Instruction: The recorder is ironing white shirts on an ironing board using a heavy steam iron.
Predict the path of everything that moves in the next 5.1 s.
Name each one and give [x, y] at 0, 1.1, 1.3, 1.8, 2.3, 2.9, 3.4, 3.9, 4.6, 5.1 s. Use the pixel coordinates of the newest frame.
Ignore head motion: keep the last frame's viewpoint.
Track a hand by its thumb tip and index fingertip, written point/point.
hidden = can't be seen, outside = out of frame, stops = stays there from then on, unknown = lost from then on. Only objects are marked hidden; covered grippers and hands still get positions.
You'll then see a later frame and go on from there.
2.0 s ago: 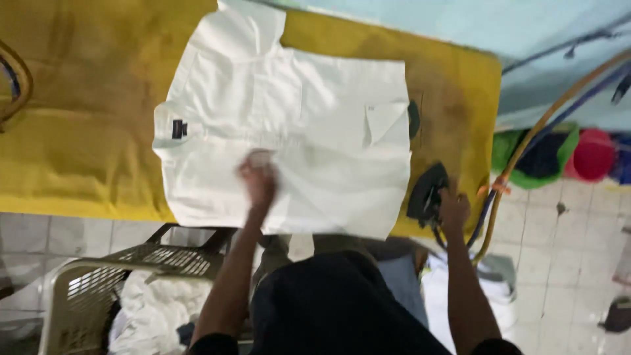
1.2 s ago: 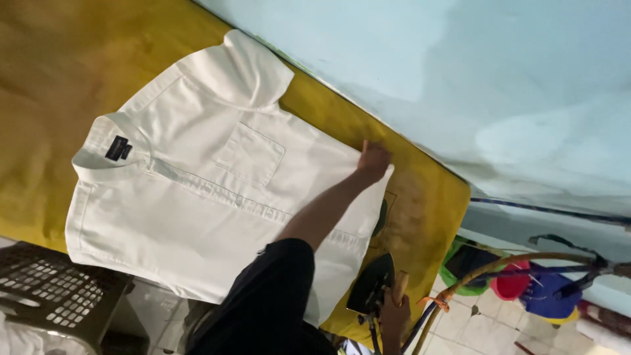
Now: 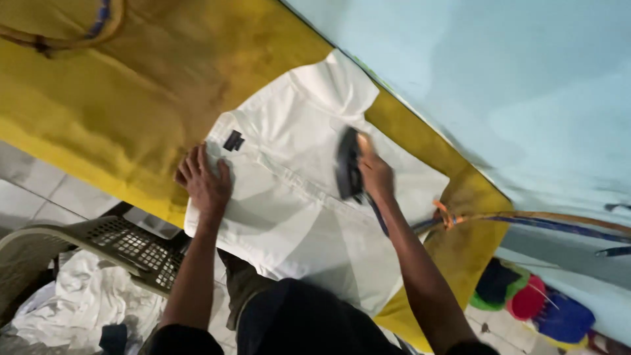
white short-sleeved shirt with chest pocket: [311, 192] [307, 202] [308, 201] [311, 219] [199, 329] outside outside outside stops
black steam iron with wooden handle: [352, 165] [406, 169] [436, 213] [467, 160] stops
white short-sleeved band-collar shirt: [84, 301] [84, 301] [84, 301] [84, 301] [84, 301] [84, 301] [84, 301] [84, 301] [84, 301] outside
dark blue necktie with emblem: [112, 338] [112, 338] [112, 338] [112, 338] [112, 338] hidden hidden hidden outside outside
left hand: [222, 161]/[206, 143] [218, 169]/[201, 153] [214, 167]/[193, 147] [208, 290]/[198, 285] outside outside outside [243, 332]/[236, 317] [77, 344]/[55, 343] [73, 341]/[72, 331]
right hand: [361, 161]/[363, 155] [417, 158]/[421, 164] [452, 207]/[455, 209] [355, 213]/[357, 194] [278, 266]/[285, 255] outside outside outside outside/[310, 349] outside/[291, 354]

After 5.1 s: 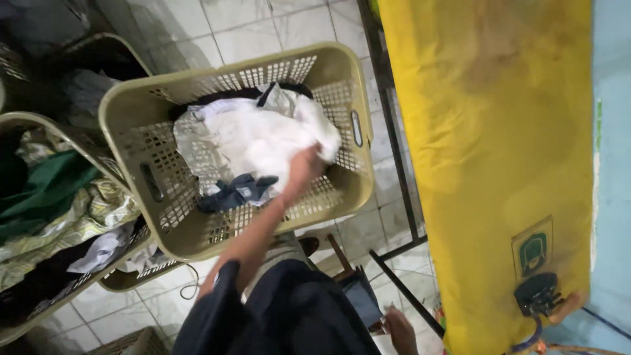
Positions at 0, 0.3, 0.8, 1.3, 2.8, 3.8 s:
white short-sleeved band-collar shirt: [281, 138] [381, 207] [496, 308] outside outside outside
left hand: [317, 158]/[321, 151] [410, 315]/[406, 310] [500, 308]/[485, 297] outside outside outside
right hand: [390, 313]/[386, 309] [448, 250]/[415, 241] outside/[538, 337] outside outside outside

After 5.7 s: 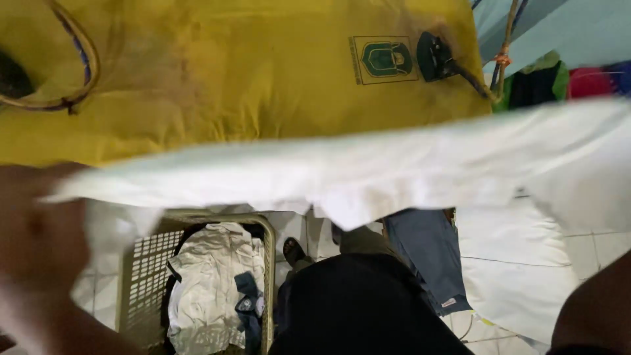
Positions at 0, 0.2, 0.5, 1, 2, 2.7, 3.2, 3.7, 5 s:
black steam iron with wooden handle: [436, 56] [436, 56] [436, 56] [436, 56] [436, 56] [436, 56] [436, 56] [436, 56] [418, 37]
white short-sleeved band-collar shirt: [345, 177] [334, 103] [304, 72] [320, 53] [308, 119] [321, 114] [321, 101] [326, 110] [326, 110]
left hand: [76, 191]/[83, 181] [76, 64]/[84, 72] outside [127, 98]/[139, 84] [274, 171]/[270, 150] [258, 162]/[250, 160] [252, 174]/[249, 173] [284, 110]/[277, 92] [299, 138]/[292, 120]

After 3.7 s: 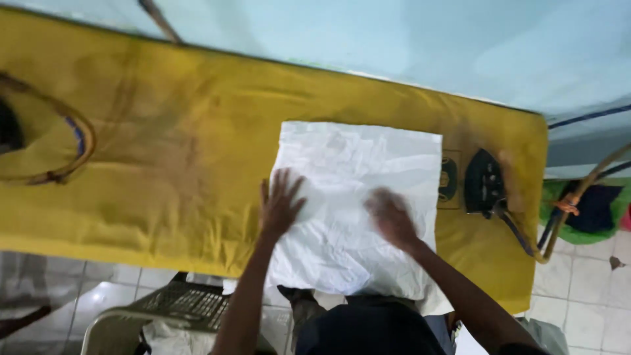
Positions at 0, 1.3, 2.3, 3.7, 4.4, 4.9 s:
black steam iron with wooden handle: [486, 183] [481, 193] [308, 231] [291, 178] [280, 273] [344, 218]
white short-sleeved band-collar shirt: [355, 207] [355, 207] [351, 220] [346, 234] [350, 230] [358, 206]
left hand: [306, 198]/[303, 177] [315, 242]/[311, 221] [261, 260]/[255, 258] [249, 288]/[237, 283] [233, 286]/[226, 283] [278, 248]/[262, 244]
right hand: [375, 212]/[367, 199] [492, 195]/[506, 187] [300, 247]/[315, 235] [281, 183]/[296, 176] [271, 289]/[280, 276] [344, 226]/[355, 219]

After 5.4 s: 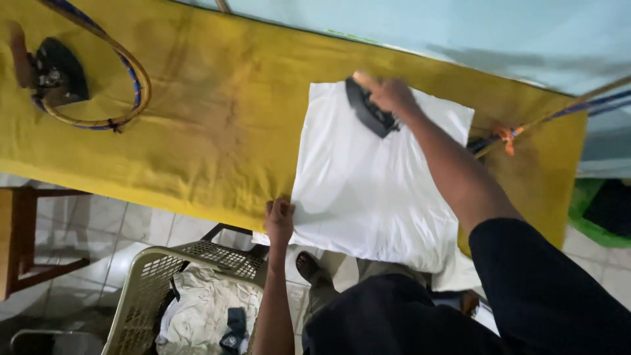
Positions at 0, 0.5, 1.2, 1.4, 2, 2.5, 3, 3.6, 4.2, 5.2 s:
black steam iron with wooden handle: [372, 106] [368, 258] [409, 112] [398, 204] [430, 185] [451, 151] [428, 251] [457, 122] [318, 257] [525, 219]
white short-sleeved band-collar shirt: [380, 177] [380, 177] [380, 177] [380, 177] [380, 177] [380, 177] [380, 177] [380, 177] [380, 177] [386, 202]
left hand: [293, 208]/[286, 206] [291, 208]/[282, 209] [296, 202]/[283, 194] [305, 198]/[287, 189] [298, 195]/[288, 197] [295, 194]/[288, 196] [297, 191]/[290, 191] [305, 190]/[294, 188] [307, 194]/[300, 187] [333, 176]/[321, 175]
right hand: [371, 96]/[370, 86] [374, 269]/[378, 256] [416, 106]/[425, 110] [402, 207]/[411, 206] [438, 184]/[448, 187] [454, 148]/[461, 155] [440, 263]/[431, 247] [468, 117]/[475, 121] [308, 275]/[312, 264] [456, 188]/[469, 177]

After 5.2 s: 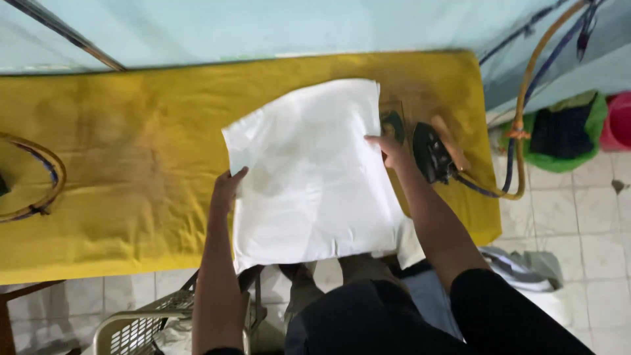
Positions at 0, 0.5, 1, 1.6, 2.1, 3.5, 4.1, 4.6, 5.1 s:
white short-sleeved band-collar shirt: [311, 177] [306, 151] [294, 138] [306, 183] [294, 217] [290, 186] [292, 195] [297, 190] [297, 190]
left hand: [246, 168]/[239, 172] [147, 95]/[153, 97] [185, 240]/[187, 227] [245, 252]/[227, 239] [221, 278]/[202, 270] [366, 211]/[370, 194] [318, 133]/[312, 133] [355, 178]/[353, 152] [375, 216]/[384, 204]
right hand: [365, 142]/[378, 128] [461, 30]/[441, 37] [449, 175]/[452, 164] [404, 219]/[408, 210] [396, 236]/[402, 228] [389, 186]/[385, 171] [363, 175]/[355, 161] [400, 185]/[392, 172] [399, 185]/[392, 170]

